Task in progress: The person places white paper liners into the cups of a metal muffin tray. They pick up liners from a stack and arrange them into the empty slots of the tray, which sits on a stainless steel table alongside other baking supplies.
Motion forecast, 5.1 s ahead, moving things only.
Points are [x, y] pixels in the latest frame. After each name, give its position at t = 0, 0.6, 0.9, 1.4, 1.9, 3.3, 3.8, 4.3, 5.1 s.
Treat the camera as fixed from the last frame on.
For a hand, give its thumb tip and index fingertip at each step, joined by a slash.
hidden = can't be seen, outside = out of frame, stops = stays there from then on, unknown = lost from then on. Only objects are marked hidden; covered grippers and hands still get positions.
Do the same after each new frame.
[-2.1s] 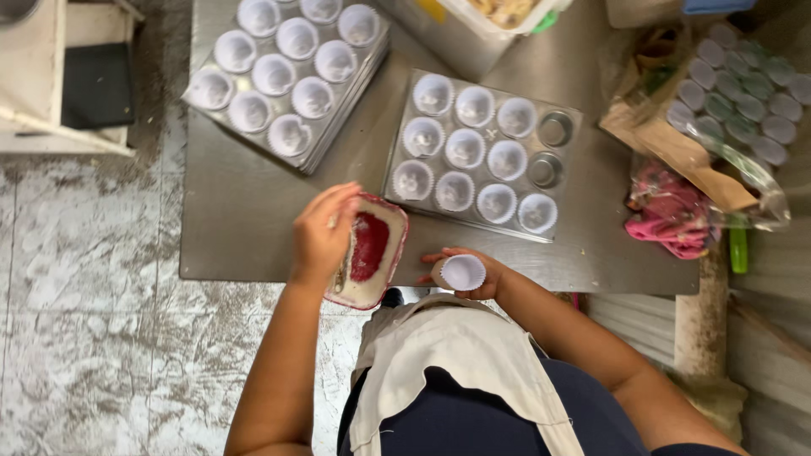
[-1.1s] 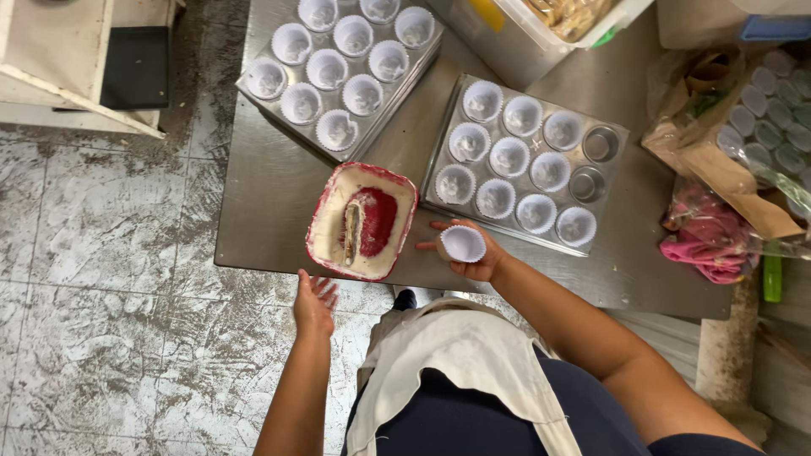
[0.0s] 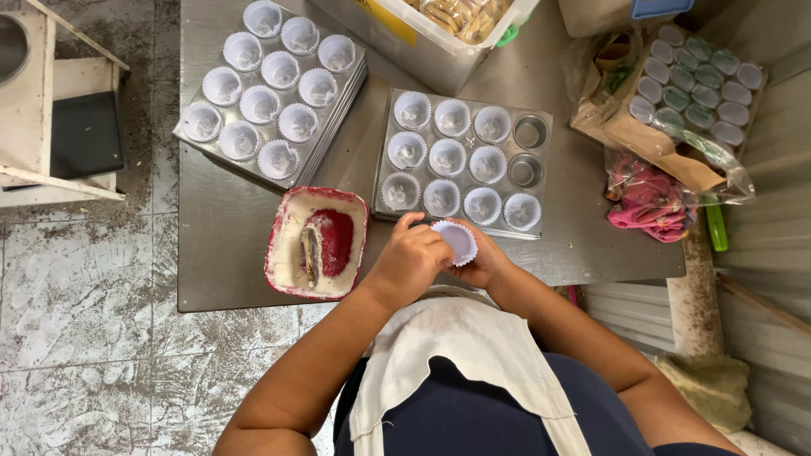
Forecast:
cardboard tube of paper liners: [452, 243] [449, 240] [459, 242] [464, 243] [481, 243] [549, 257] [492, 239] [469, 248] [469, 260]
white paper liner: hidden [386, 201] [332, 222] [341, 215] [350, 208] [532, 171] stops
white paper liner: hidden hidden hidden hidden hidden hidden hidden [476, 235] [398, 233]
left hand: [446, 261]/[446, 261] [375, 215]/[370, 209] [333, 218]/[328, 219] [351, 220]/[350, 222] [329, 203]/[329, 201] [559, 233]/[570, 221] [499, 251]/[507, 246] [471, 262]/[469, 251] [357, 270]/[358, 271]
right hand: [453, 218]/[437, 226] [447, 223]/[424, 228] [453, 227]/[428, 230] [460, 229]/[435, 232] [476, 226]/[449, 228] [561, 243]/[541, 237] [508, 219]/[491, 223] [470, 224]/[453, 229] [463, 235]/[437, 243]

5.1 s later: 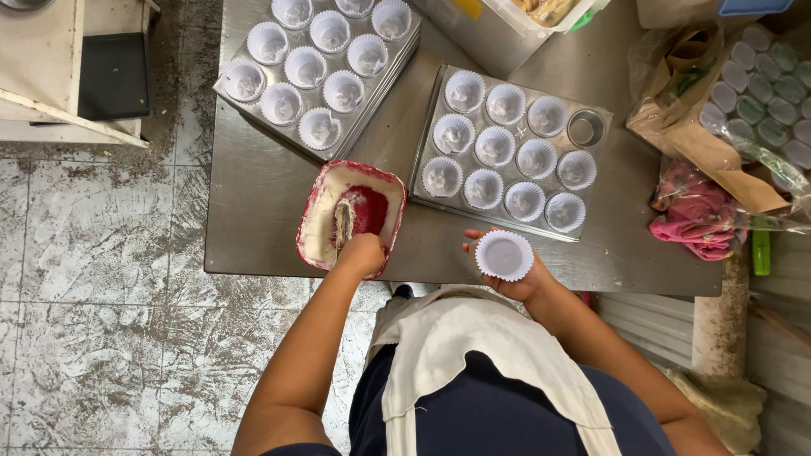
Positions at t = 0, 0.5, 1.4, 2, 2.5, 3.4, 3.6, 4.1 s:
metal twelve-cup muffin tray: [513, 152] [513, 152] [513, 152] [513, 152] [498, 156] [496, 150] [436, 125] [319, 52]
cardboard tube of paper liners: [502, 256] [526, 256] [623, 312] [625, 251] [627, 201] [701, 195] [692, 185] [646, 227]
white paper liner: [575, 170] [575, 170] [575, 170] [575, 170] [565, 172] [576, 142] [514, 94] outside
white paper liner: [436, 220] [400, 214] [595, 131] [612, 124] [589, 127] [586, 88] [506, 41] outside
left hand: [381, 250]/[381, 251] [388, 203]/[398, 208] [581, 151]/[583, 145] [534, 118]/[546, 100] [417, 145]/[419, 141] [401, 170]/[404, 165] [347, 177]/[349, 170] [277, 130]/[274, 125]
right hand: [499, 229]/[469, 234] [528, 230]/[494, 230] [645, 290]/[608, 273] [642, 232]/[608, 221] [639, 185]/[626, 184] [700, 162]/[655, 163] [691, 148]/[630, 145] [651, 198]/[597, 194]

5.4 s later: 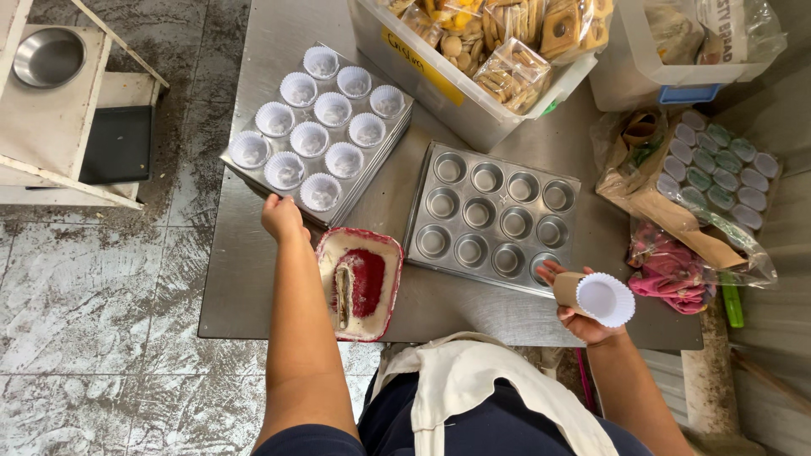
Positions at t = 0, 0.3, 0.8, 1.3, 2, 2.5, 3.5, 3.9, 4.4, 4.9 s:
cardboard tube of paper liners: [593, 296] [551, 288] [510, 268] [621, 255] [590, 277] stops
white paper liner: hidden hidden hidden hidden hidden [411, 236] [366, 253] [389, 242] [420, 227] [438, 241]
white paper liner: hidden hidden hidden [495, 242] [516, 249] [483, 256] [429, 282] [429, 284] [487, 286] [523, 287]
left hand: [289, 196]/[281, 193] [389, 209]/[383, 194] [516, 288]/[531, 278] [487, 256]/[488, 244] [518, 255]/[512, 241] [413, 252]/[412, 247] [375, 261]/[375, 262] [394, 263]/[397, 263] [424, 242]/[428, 235] [455, 265]/[446, 248]
right hand: [591, 269]/[548, 263] [551, 274]/[524, 266] [527, 252]/[509, 251] [631, 241]/[648, 243] [538, 236]/[510, 224] [505, 239]/[475, 233] [427, 254]/[410, 273] [430, 254]/[412, 276] [492, 256]/[458, 270] [532, 256]/[488, 262]

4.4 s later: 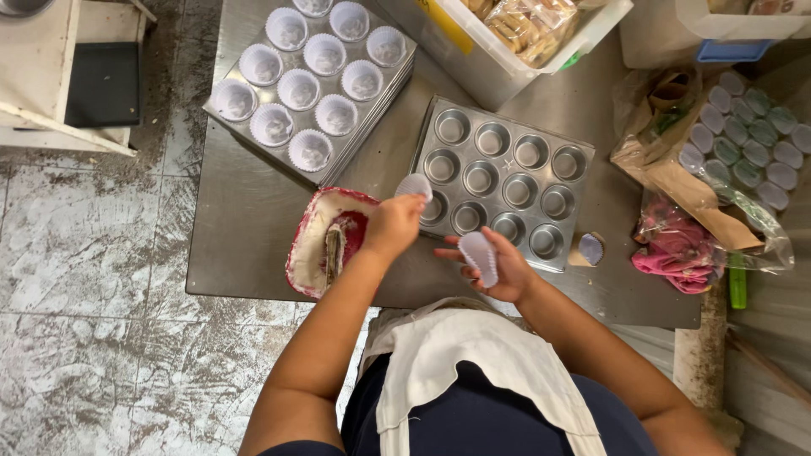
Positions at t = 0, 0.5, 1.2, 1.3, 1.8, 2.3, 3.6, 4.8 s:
red square tub of white grease: [333, 243] [333, 243] [333, 243] [333, 243] [333, 243] [343, 249] [354, 242] [352, 252]
white paper liner: [413, 191] [433, 206] stops
white paper liner: hidden hidden [474, 230] [472, 230] [367, 220] hidden [450, 163] [452, 165]
white paper liner: [478, 257] [515, 260] [480, 233] [476, 234] [451, 255] [420, 265] [514, 261] [377, 265]
left hand: [416, 208]/[421, 201] [447, 233]/[439, 215] [473, 250]/[481, 236] [472, 252]/[473, 237] [378, 233]/[373, 229] [381, 255]/[380, 260] [456, 188]/[455, 182] [382, 271]/[381, 272]
right hand: [484, 226]/[448, 238] [526, 228]/[480, 232] [489, 205]/[460, 208] [487, 210]/[458, 213] [454, 228]/[431, 237] [416, 238]/[398, 256] [528, 227]/[484, 232] [427, 231]/[394, 262]

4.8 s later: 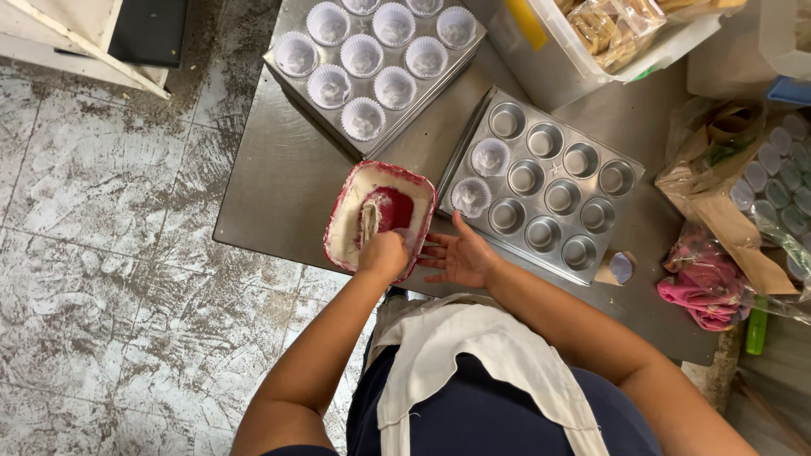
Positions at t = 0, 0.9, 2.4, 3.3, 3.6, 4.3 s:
red square tub of white grease: [379, 220] [371, 202] stops
cardboard tube of paper liners: [616, 267] [616, 267] [616, 267] [643, 262] [650, 248] [658, 220]
white paper liner: [400, 237] [475, 132] [498, 110] stops
small stack of white paper liners: hidden hidden hidden hidden [639, 236] [537, 200]
pink patterned cloth: [703, 281] [703, 281] [702, 263] [693, 276] stops
left hand: [404, 244]/[402, 245] [471, 141]/[472, 137] [683, 271]/[667, 253] [640, 272]/[636, 263] [658, 264]/[652, 245] [528, 207]/[530, 201]
right hand: [458, 210]/[418, 237] [561, 223]/[498, 226] [700, 285]/[705, 279] [661, 283]/[642, 276] [660, 259]/[658, 261] [660, 219]/[672, 225]

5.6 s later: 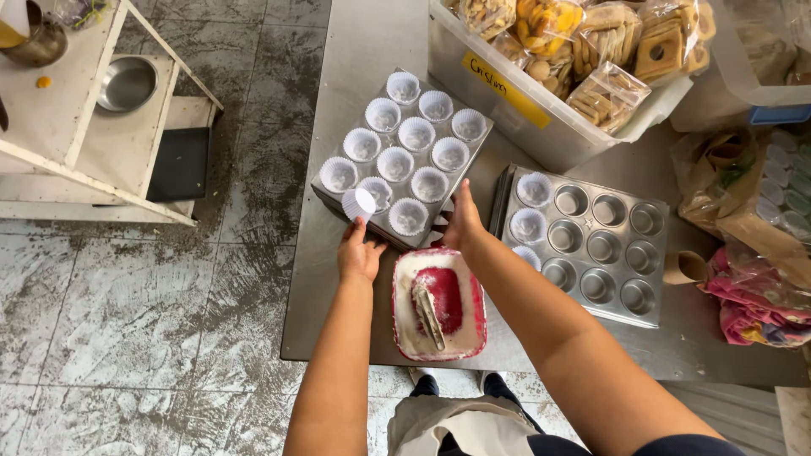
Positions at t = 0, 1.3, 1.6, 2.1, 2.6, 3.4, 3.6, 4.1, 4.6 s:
red square tub of white grease: [437, 304] [439, 308] [431, 242] [449, 238] stops
metal twelve-cup muffin tray: [404, 152] [391, 109] stops
stack of lined muffin trays: [404, 161] [392, 117] stops
white paper liner: [435, 106] [412, 65] stops
white paper liner: [403, 87] hidden hidden hidden hidden hidden hidden hidden [446, 54]
small stack of white paper liners: [359, 204] [326, 302] [329, 300] [518, 321] [579, 317] [585, 306] [584, 306] [601, 302] [688, 314]
white paper liner: hidden hidden hidden hidden hidden hidden hidden [445, 278] [580, 278]
left hand: [358, 221]/[359, 214] [315, 318]/[323, 315] [319, 320]/[325, 314] [516, 348]/[514, 340] [585, 339]/[590, 337] [430, 262]/[426, 262] [426, 266]/[424, 266] [449, 270]/[446, 271] [577, 292]/[579, 288]
right hand: [465, 180]/[450, 194] [501, 334]/[449, 349] [506, 294]/[456, 294] [552, 311]/[505, 309] [588, 296]/[561, 294] [600, 287]/[573, 289] [598, 286]/[572, 287] [617, 281]/[589, 283] [713, 299]/[678, 291]

